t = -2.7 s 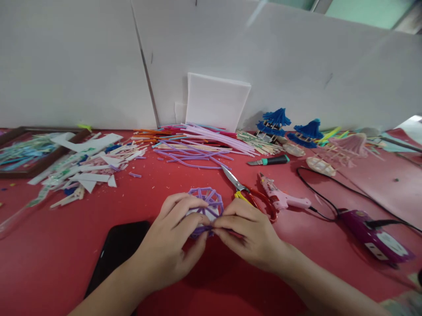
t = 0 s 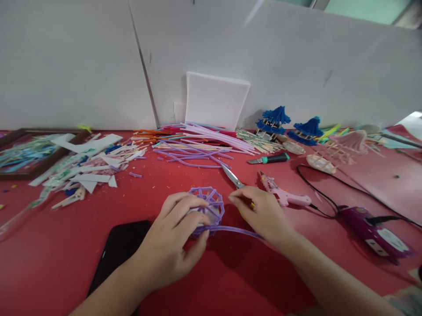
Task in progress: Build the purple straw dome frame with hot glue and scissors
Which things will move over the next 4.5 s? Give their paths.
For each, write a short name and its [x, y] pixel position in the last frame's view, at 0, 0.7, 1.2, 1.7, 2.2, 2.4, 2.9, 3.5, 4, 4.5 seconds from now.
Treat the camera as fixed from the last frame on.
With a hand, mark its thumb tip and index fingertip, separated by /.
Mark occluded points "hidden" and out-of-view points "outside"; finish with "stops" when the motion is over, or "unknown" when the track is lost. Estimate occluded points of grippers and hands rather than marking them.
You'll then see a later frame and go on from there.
long purple straw: [237, 230] [234, 230] [238, 227] [237, 226] [235, 225] [231, 223] [232, 226] [233, 227] [238, 257] [238, 255]
left hand: [201, 227]/[209, 225] [199, 227]/[206, 229] [207, 225]/[213, 220] [208, 223]/[214, 217] [206, 223]/[213, 219] [205, 223]/[212, 219] [205, 224]/[213, 217] [205, 221]/[213, 218] [204, 222]/[209, 222] [201, 219]/[209, 221]
right hand: [232, 196]/[232, 202] [230, 204]/[232, 214] [222, 227]/[223, 232] [223, 223]/[217, 228] [222, 223]/[217, 228] [222, 221]/[217, 227] [222, 221]/[214, 224] [221, 224]/[219, 231] [218, 230]/[214, 238] [296, 199]/[281, 186]

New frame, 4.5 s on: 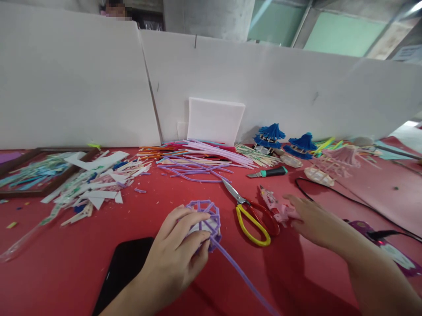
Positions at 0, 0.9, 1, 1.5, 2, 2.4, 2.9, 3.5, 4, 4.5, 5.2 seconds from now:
long purple straw: [241, 273] [239, 263] [240, 262] [233, 262] [232, 262] [232, 261] [231, 262] [231, 262] [232, 262] [230, 262] [234, 268]
pink hot glue gun: [277, 207] [262, 227] [263, 227] [258, 237] [260, 236] [260, 237] [262, 232] [262, 226] [262, 222] [258, 216] [262, 195]
left hand: [205, 235]/[212, 237] [191, 227]/[198, 224] [190, 228]/[197, 225] [192, 230]/[199, 226] [192, 230]/[200, 228] [193, 231]/[201, 228] [192, 231]/[200, 228] [192, 230]/[200, 228] [192, 232]/[200, 229] [192, 232]/[200, 229] [196, 236]/[205, 235]
right hand: [298, 214]/[283, 201] [257, 235]/[248, 227] [256, 235]/[248, 225] [258, 244]/[247, 235] [259, 241]/[252, 235] [259, 241]/[257, 237] [263, 238]/[261, 237] [260, 231]/[264, 235] [261, 227]/[265, 235] [259, 220]/[265, 231] [271, 205]/[261, 194]

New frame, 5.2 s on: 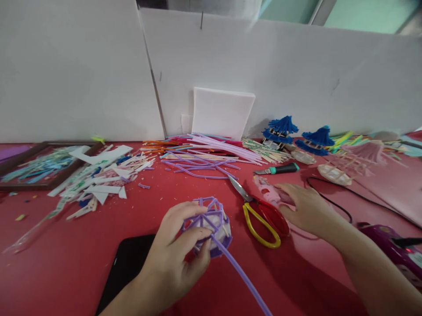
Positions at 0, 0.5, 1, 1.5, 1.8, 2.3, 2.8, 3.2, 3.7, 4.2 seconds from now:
long purple straw: [243, 274] [240, 268] [230, 234] [232, 228] [233, 227] [240, 223] [239, 234] [234, 238] [234, 238] [236, 235]
pink hot glue gun: [272, 193] [284, 202] stops
left hand: [201, 237]/[210, 236] [204, 233]/[211, 232] [204, 235]/[212, 234] [205, 238]/[216, 238] [205, 239]/[217, 240] [204, 246]/[216, 246] [208, 245]/[216, 235] [207, 241]/[212, 234] [201, 248]/[213, 236] [194, 246]/[203, 236]
right hand: [281, 204]/[270, 192] [237, 267]/[236, 250] [237, 231]/[234, 240] [234, 225]/[234, 232] [234, 225]/[232, 231] [232, 227]/[224, 220] [228, 238]/[222, 233] [227, 240]/[221, 234] [225, 239]/[222, 234] [226, 239]/[224, 231]

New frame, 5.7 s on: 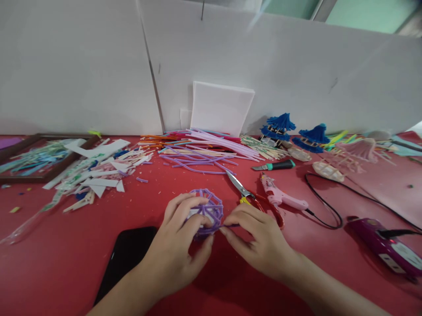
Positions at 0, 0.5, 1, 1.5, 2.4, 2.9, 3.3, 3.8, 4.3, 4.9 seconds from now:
long purple straw: [232, 226] [231, 222] [234, 224] [231, 225] [230, 226] [230, 224] [225, 216] stops
left hand: [204, 233]/[210, 227] [205, 233]/[210, 227] [205, 234]/[211, 221] [187, 213]/[192, 219] [180, 204]/[175, 189] [184, 202]/[182, 198] [190, 203]/[188, 198] [198, 204]/[192, 217] [200, 207]/[192, 220] [201, 211]/[195, 213]
right hand: [226, 227]/[223, 229] [224, 226]/[216, 215] [224, 227]/[218, 223] [224, 228]/[218, 225] [223, 228]/[217, 226] [223, 226]/[218, 223] [228, 218]/[222, 217] [232, 212]/[227, 212] [232, 213]/[227, 215] [231, 215]/[227, 217]

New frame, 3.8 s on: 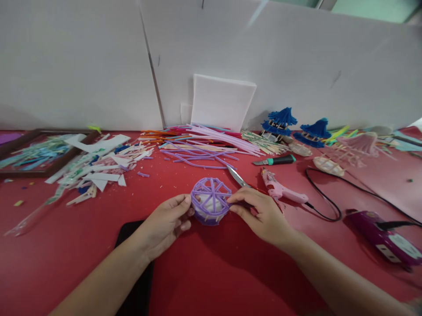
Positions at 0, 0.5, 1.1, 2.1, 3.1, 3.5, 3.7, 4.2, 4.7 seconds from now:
long purple straw: [229, 205] [229, 206] [229, 207] [228, 208] [230, 207] [229, 207] [228, 209] [228, 212] [228, 214]
left hand: [199, 196]/[193, 209] [201, 199]/[193, 212] [202, 203]/[196, 205] [200, 202]/[196, 204] [208, 210]/[207, 205] [194, 209]/[183, 184] [202, 219]/[210, 204] [205, 213]/[211, 211] [203, 214]/[208, 210]
right hand: [232, 204]/[227, 205] [233, 205]/[228, 207] [232, 207]/[228, 209] [232, 207]/[227, 209] [234, 204]/[229, 207] [233, 205]/[228, 207] [229, 210]/[224, 210] [228, 213]/[222, 213] [229, 216]/[222, 200]

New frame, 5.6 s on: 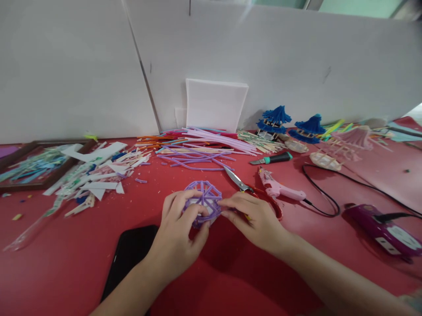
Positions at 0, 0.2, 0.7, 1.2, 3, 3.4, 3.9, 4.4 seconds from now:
long purple straw: [224, 209] [224, 210] [224, 210] [222, 212] [222, 214] [222, 213] [221, 217] [231, 210]
left hand: [202, 219]/[206, 216] [206, 220]/[209, 211] [206, 222]/[210, 217] [203, 218]/[208, 214] [150, 177]/[145, 201] [195, 215]/[201, 208] [200, 220]/[204, 219] [205, 216]/[207, 217]
right hand: [226, 211]/[216, 207] [224, 212]/[216, 210] [225, 210]/[216, 209] [225, 211]/[216, 210] [224, 213]/[216, 213] [224, 214]/[215, 215] [223, 217]/[214, 215] [256, 187]/[249, 183]

